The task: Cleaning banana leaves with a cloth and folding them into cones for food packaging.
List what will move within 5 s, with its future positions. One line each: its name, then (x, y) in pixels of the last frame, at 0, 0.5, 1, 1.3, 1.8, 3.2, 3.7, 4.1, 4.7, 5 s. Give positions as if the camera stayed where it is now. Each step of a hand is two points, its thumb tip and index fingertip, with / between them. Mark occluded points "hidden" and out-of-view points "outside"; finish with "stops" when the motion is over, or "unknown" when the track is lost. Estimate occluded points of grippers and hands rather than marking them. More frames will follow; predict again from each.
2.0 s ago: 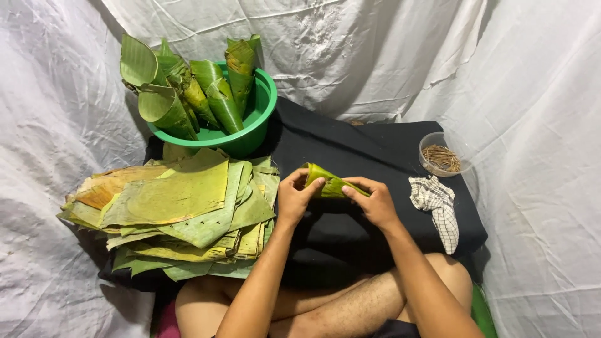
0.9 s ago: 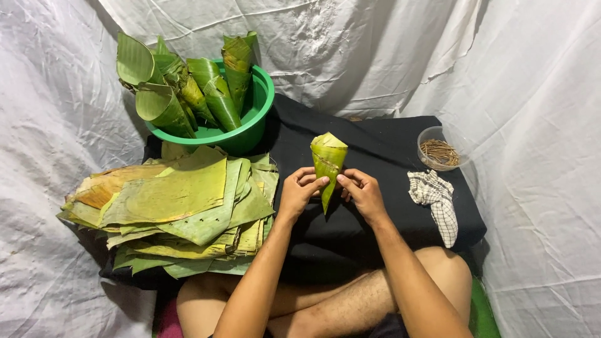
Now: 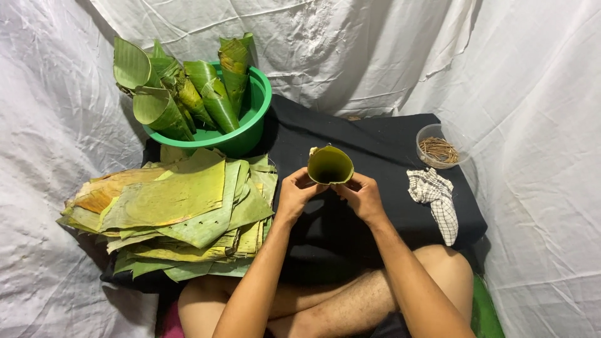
yellow-green banana leaf cone: (330, 167) (323, 153) (325, 158) (323, 159) (327, 157) (332, 177) (324, 155) (327, 158) (335, 173) (330, 170)
left hand: (330, 187)/(322, 172) (327, 183)/(321, 170) (333, 188)/(324, 169) (330, 185)/(324, 174) (329, 186)/(323, 172) (331, 187)/(325, 174) (329, 183)/(321, 169) (327, 184)/(315, 163) (323, 183)/(322, 168) (318, 178)/(321, 169)
right hand: (331, 185)/(336, 188) (329, 186)/(333, 174) (333, 185)/(337, 177) (333, 185)/(337, 180) (332, 186)/(337, 182) (337, 191)/(338, 188) (333, 183)/(334, 179) (341, 177)/(339, 172) (354, 170)/(346, 171) (349, 171)/(341, 183)

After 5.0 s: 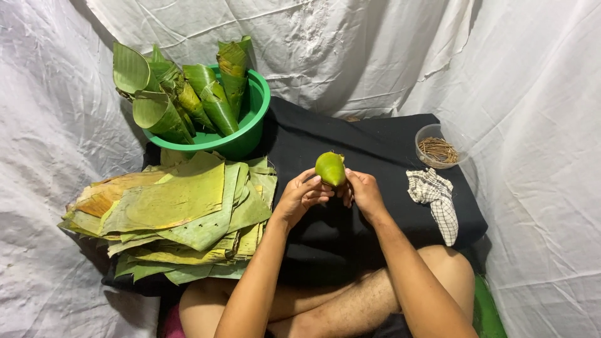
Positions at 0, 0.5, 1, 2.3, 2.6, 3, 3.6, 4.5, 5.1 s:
yellow-green banana leaf cone: (330, 169) (330, 173) (334, 172) (319, 172) (318, 165) (323, 159) (323, 161) (198, 136) (107, 53)
left hand: (317, 177)/(321, 168) (316, 173)/(322, 177) (320, 177)/(323, 176) (331, 184)/(324, 174) (330, 183)/(321, 170) (330, 188)/(318, 165) (325, 191)/(314, 173) (212, 169)/(200, 155) (117, 94)/(104, 70)
right hand: (348, 170)/(341, 182) (347, 170)/(341, 183) (354, 168)/(345, 174) (342, 176)/(341, 169) (335, 180)/(337, 171) (330, 185)/(334, 175) (324, 190)/(328, 185) (221, 166)/(216, 143) (129, 84)/(122, 67)

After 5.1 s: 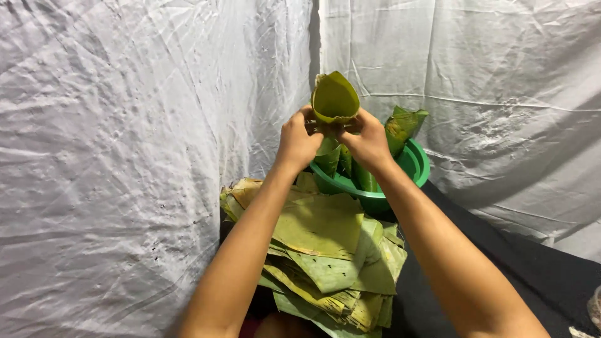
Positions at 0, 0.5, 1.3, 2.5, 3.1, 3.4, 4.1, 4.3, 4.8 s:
yellow-green banana leaf cone: (334, 103) (330, 127) (329, 141) stops
pale green banana leaf with dark spots: (329, 269) (329, 269) (329, 269) (329, 269) (360, 253) (343, 256) (401, 239) (370, 226) (332, 239)
left hand: (319, 133)/(318, 112) (327, 146)/(311, 128) (324, 153)/(310, 129) (368, 295)/(364, 238) (341, 258)/(340, 233) (318, 243)/(322, 231) (335, 264)/(339, 246) (344, 274)/(342, 252) (295, 271)/(295, 262)
right hand: (332, 129)/(335, 115) (335, 147)/(342, 131) (339, 152)/(348, 136) (380, 259)/(381, 257) (366, 254)/(368, 260) (355, 252)/(359, 254) (423, 226)/(420, 219) (398, 219)/(395, 213) (349, 244)/(357, 243)

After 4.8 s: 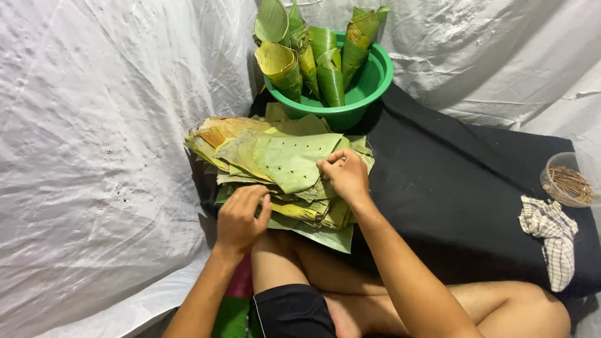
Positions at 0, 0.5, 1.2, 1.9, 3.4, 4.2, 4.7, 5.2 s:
long yellow-green banana leaf strip: hidden hidden hidden (333, 192) (348, 185) (381, 194) (412, 201) (468, 205)
left hand: (267, 197)/(266, 189) (290, 204)/(281, 164) (329, 212)/(308, 163) (300, 189)/(298, 171) (323, 195)/(342, 168) (360, 220)/(343, 179) (381, 178)/(379, 161) (392, 176)/(396, 167)
right hand: (319, 164)/(327, 163) (365, 174)/(367, 173) (330, 162)/(335, 165) (344, 154)/(337, 153) (352, 182)/(352, 183) (417, 189)/(413, 185) (456, 194)/(453, 190) (534, 205)/(529, 202)

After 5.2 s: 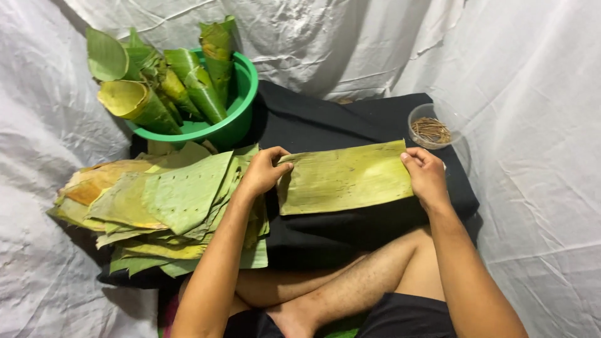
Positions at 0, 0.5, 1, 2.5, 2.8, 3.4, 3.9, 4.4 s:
white checkered cloth: (442, 167) (442, 167) (425, 171) (299, 163) (302, 163) (323, 161) (364, 157) (403, 157)
left hand: (290, 169)/(292, 159) (298, 177)/(300, 152) (304, 192)/(297, 171) (299, 196)/(294, 178) (298, 200)/(294, 179) (298, 201)/(294, 174) stops
right hand: (406, 156)/(403, 154) (394, 166)/(403, 147) (427, 188)/(421, 168) (295, 176)/(292, 163) (298, 176)/(295, 164) (319, 174)/(315, 162) (361, 169)/(356, 156) (403, 168)/(398, 158)

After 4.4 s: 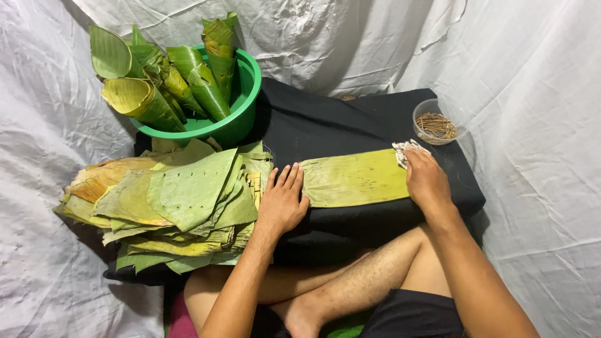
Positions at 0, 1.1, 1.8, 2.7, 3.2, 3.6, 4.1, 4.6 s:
white checkered cloth: (408, 153) (308, 167) (375, 157) (323, 163) (317, 175) (354, 168) (408, 160) (397, 147)
right hand: (410, 164)/(404, 153) (310, 181)/(303, 169) (376, 174)/(369, 160) (331, 178)/(320, 162) (317, 192)/(313, 176) (354, 185)/(349, 169) (407, 176)/(405, 161) (402, 160)/(397, 147)

